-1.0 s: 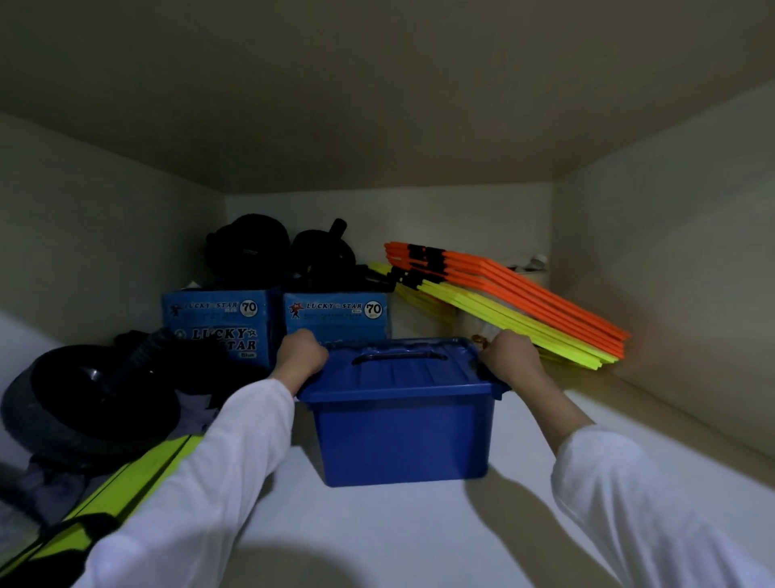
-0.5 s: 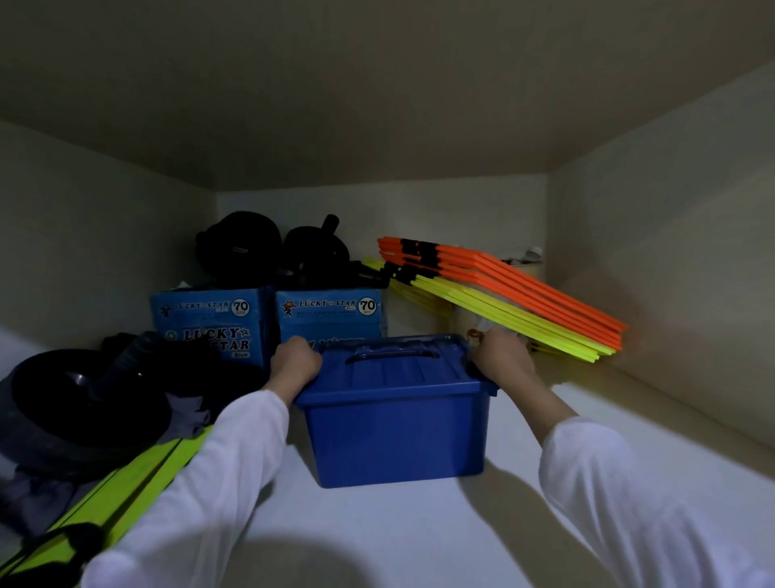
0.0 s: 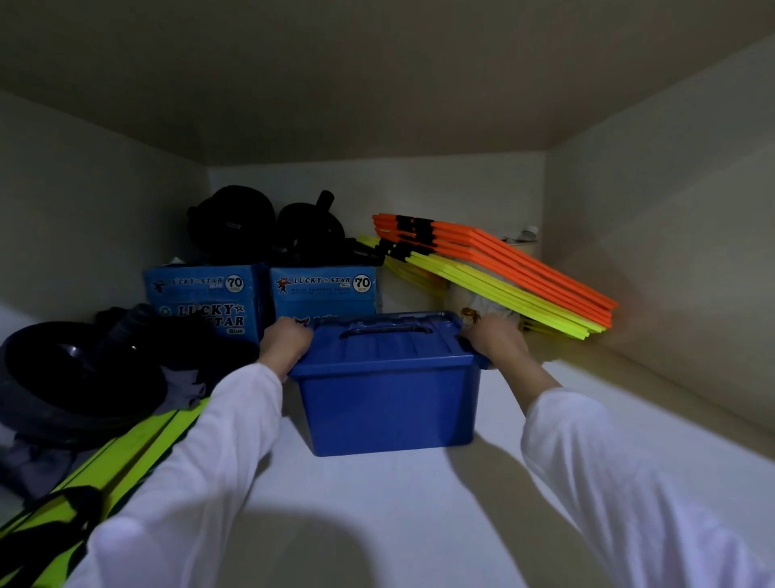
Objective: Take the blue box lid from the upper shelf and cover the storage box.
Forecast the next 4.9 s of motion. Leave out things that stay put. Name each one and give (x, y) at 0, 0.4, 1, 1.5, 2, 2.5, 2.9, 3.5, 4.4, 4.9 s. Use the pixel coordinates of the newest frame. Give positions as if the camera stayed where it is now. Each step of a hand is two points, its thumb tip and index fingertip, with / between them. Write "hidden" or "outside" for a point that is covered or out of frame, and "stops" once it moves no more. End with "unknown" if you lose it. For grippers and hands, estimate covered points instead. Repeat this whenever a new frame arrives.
right hand: (464, 330)/(471, 340) (470, 333)/(474, 340) (463, 330)/(472, 336) (465, 324)/(465, 321) (471, 322)/(473, 325) (459, 333)/(459, 331) (457, 335)/(460, 336) (455, 318)/(453, 335) (444, 318)/(457, 335) (451, 332)/(460, 340)

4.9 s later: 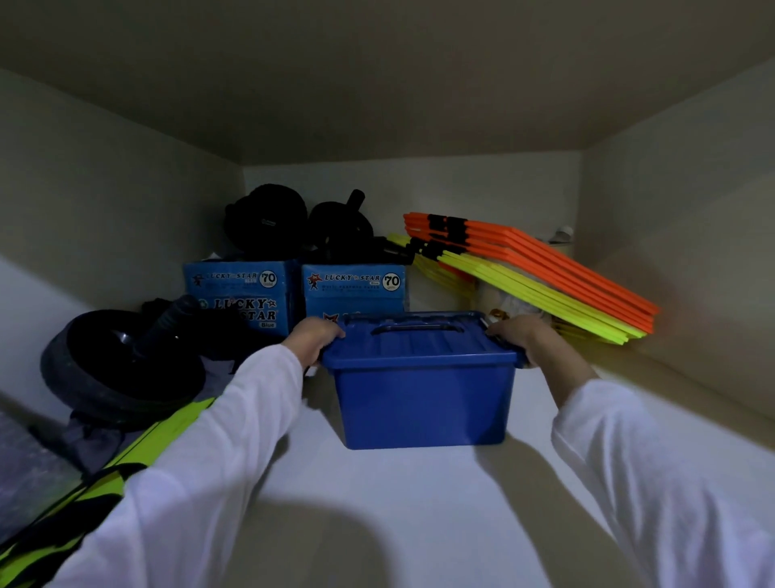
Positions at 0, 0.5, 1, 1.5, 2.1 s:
left hand: (342, 332)/(338, 338) (336, 329)/(328, 329) (339, 329)/(339, 342) (348, 336)/(351, 340) (325, 300)/(302, 313)
right hand: (483, 332)/(493, 340) (481, 330)/(498, 332) (480, 333)/(494, 333) (482, 333)/(495, 333) (502, 304)/(507, 337)

